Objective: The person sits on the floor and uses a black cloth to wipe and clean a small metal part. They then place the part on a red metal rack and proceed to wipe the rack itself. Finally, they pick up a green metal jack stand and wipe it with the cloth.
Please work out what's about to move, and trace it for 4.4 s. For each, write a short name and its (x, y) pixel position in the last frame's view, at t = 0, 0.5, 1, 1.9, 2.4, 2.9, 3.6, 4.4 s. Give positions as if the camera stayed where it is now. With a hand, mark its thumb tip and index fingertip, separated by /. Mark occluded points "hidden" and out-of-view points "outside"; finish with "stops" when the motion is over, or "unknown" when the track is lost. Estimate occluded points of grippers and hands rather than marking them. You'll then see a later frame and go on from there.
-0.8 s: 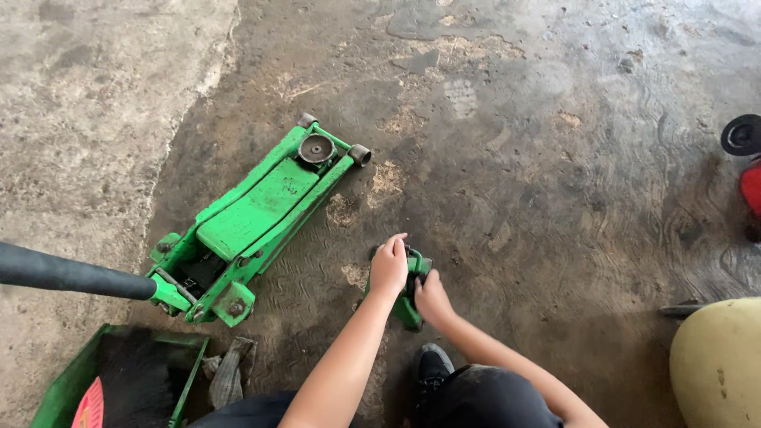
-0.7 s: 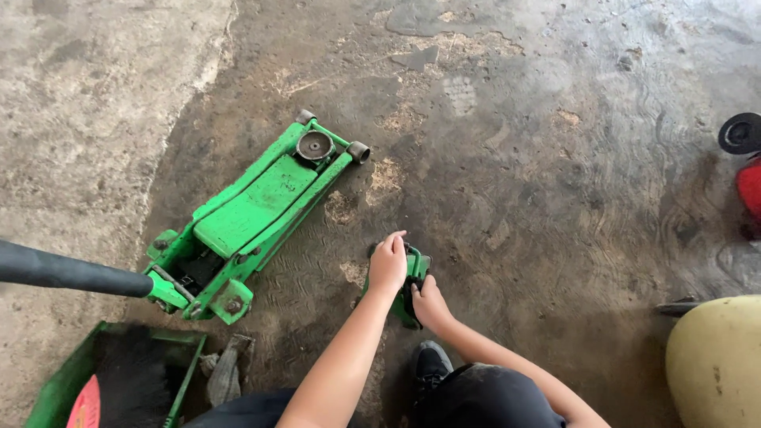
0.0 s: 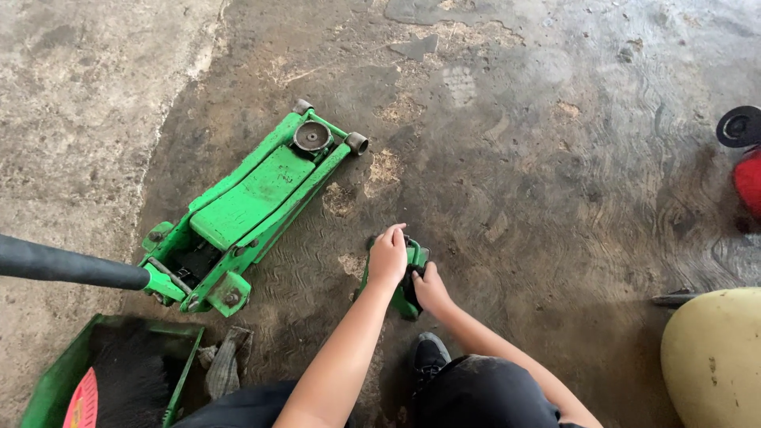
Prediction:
black cloth: (413, 282) (410, 244) (413, 248) (413, 276) (406, 310) (415, 282) (425, 276) (415, 272)
right hand: (414, 268)/(423, 269) (409, 243)/(410, 235) (409, 252)/(401, 240) (415, 259)/(407, 262) (399, 290)/(391, 296) (420, 263)/(410, 267) (433, 265)/(424, 259) (412, 269)/(404, 271)

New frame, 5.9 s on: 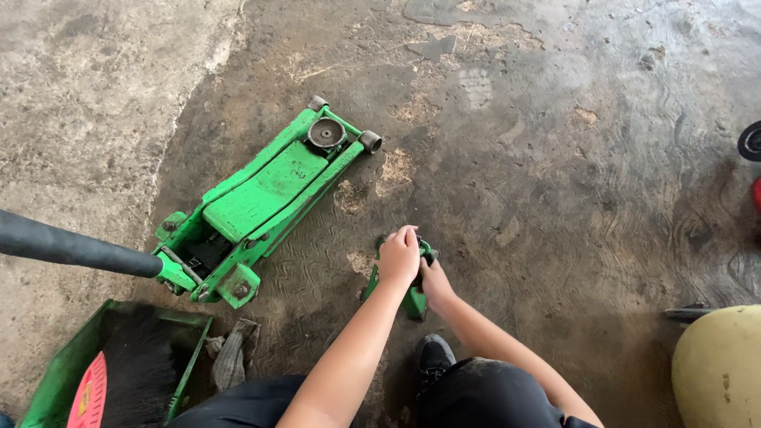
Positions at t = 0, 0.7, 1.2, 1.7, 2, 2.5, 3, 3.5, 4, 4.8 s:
black cloth: (424, 260) (422, 271) (433, 279) (435, 258) (424, 282) (425, 288) (432, 268) (429, 275) (425, 286) (428, 290)
right hand: (419, 257)/(412, 260) (414, 270)/(409, 275) (431, 275)/(427, 276) (422, 274)/(423, 263) (415, 287)/(421, 282) (416, 291)/(420, 285) (421, 282)/(424, 273) (422, 279)/(422, 274) (420, 290)/(423, 281) (425, 295)/(428, 286)

